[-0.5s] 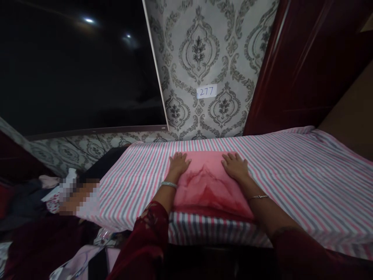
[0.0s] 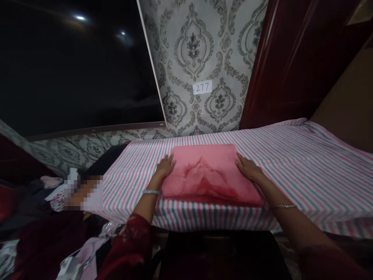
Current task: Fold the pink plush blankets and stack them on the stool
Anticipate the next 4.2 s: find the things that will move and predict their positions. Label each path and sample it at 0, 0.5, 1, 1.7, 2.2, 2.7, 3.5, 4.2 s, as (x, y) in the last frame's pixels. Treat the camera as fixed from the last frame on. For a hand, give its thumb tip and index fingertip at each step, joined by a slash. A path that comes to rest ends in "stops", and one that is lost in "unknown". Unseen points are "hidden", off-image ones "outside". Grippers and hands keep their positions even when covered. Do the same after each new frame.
folded pink plush blanket: (207, 172) (207, 172) (207, 172) (206, 171) (206, 171) (206, 163) (222, 164) (226, 176)
left hand: (175, 160)/(172, 155) (204, 181)/(202, 169) (175, 185)/(173, 175) (173, 168)/(175, 171) (174, 165)/(176, 166) (172, 157)/(171, 154) (188, 172)/(184, 164) (203, 182)/(196, 175)
right hand: (236, 160)/(236, 153) (211, 182)/(206, 171) (239, 188)/(237, 176) (244, 173)/(240, 171) (239, 165)/(238, 160) (240, 156)/(240, 143) (249, 146)/(245, 133) (253, 202)/(237, 212)

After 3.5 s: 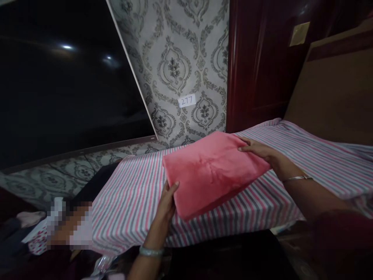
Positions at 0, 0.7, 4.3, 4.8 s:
folded pink plush blanket: (213, 171) (219, 183) hidden hidden
left hand: (183, 184)/(179, 175) (198, 192)/(192, 186) unknown
right hand: (236, 150)/(231, 139) (249, 205)/(237, 217) unknown

